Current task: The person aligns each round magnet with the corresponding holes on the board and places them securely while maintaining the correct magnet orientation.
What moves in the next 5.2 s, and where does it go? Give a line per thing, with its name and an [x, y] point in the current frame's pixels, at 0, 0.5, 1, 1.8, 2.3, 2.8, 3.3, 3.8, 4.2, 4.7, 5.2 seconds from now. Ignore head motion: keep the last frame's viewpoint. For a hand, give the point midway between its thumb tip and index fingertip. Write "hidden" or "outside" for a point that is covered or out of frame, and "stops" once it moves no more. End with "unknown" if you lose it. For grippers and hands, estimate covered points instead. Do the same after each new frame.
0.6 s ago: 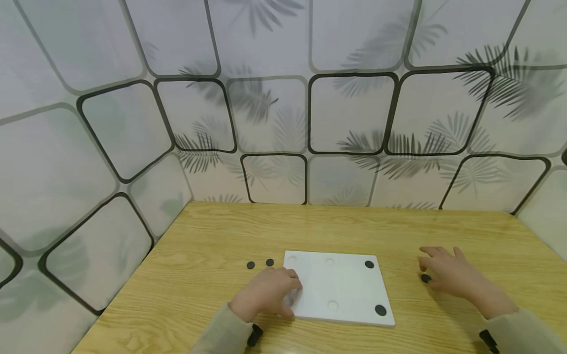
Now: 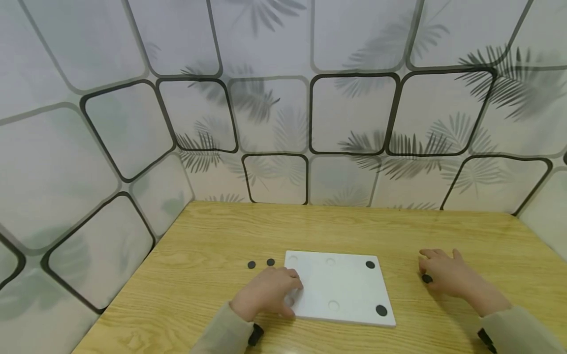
round black magnet: [427, 278] [427, 279] [429, 279] [420, 277] [401, 276] [377, 278] [356, 281] [341, 292] [335, 299] stops
right hand: [424, 284] [427, 283] [431, 282] [422, 279] [403, 278] [380, 281] [358, 284] [344, 295] [338, 303] [334, 306] [334, 307]

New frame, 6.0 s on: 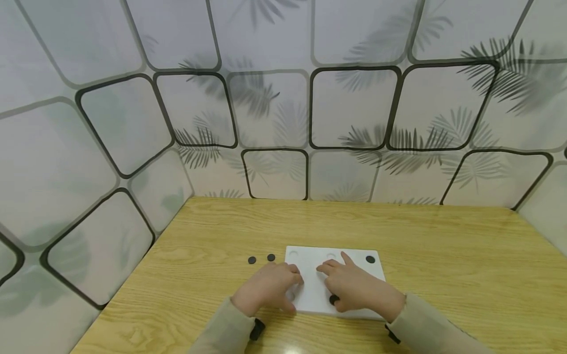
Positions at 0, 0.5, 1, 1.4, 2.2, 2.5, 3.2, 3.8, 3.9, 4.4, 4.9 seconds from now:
right hand: [336, 301] [335, 298] [331, 289] [337, 286] [362, 281] [367, 281] [371, 292] [376, 307] stops

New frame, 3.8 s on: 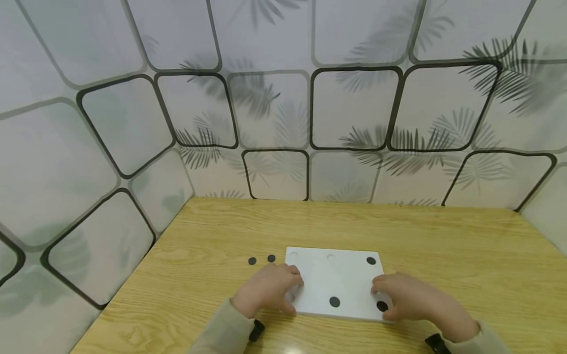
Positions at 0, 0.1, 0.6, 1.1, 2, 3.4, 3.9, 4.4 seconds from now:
left hand: [298, 300] [298, 300] [298, 300] [298, 300] [296, 288] [277, 270] [277, 271] [277, 275]

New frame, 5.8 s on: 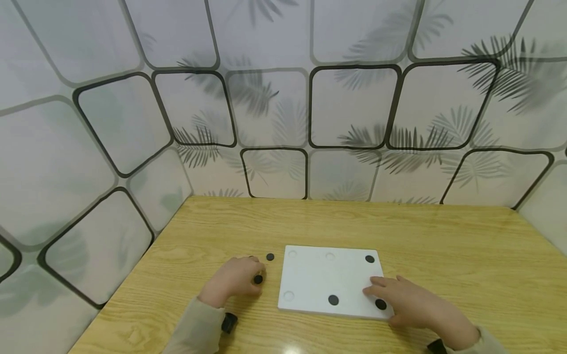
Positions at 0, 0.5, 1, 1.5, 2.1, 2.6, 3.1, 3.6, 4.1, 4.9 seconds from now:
round black magnet: [258, 279] [258, 280] [256, 283] [254, 286] [254, 285] [256, 283] [265, 278] [284, 266] [305, 260] [324, 259]
left hand: [261, 284] [258, 285] [255, 285] [252, 286] [251, 284] [253, 283] [262, 278] [282, 268] [303, 263] [322, 263]

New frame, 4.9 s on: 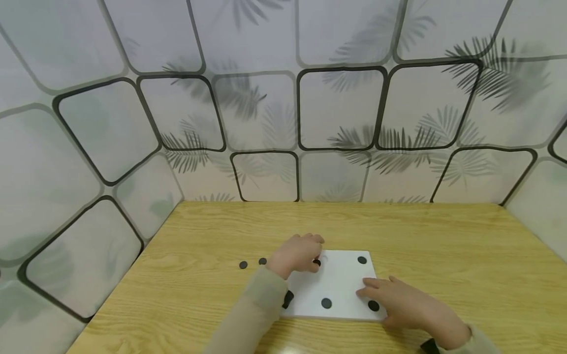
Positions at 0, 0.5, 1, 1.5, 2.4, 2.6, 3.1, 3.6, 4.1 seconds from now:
left hand: [314, 266] [316, 260] [320, 257] [322, 258] stops

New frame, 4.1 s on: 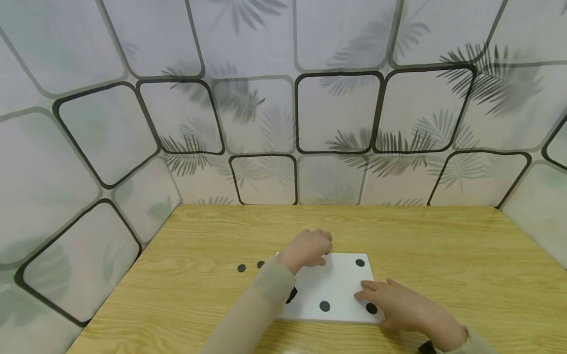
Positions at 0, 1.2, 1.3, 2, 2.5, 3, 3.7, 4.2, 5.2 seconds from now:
left hand: [324, 261] [306, 263] [305, 263] [269, 257] [256, 257] [251, 260] [247, 267] [245, 273] [243, 272]

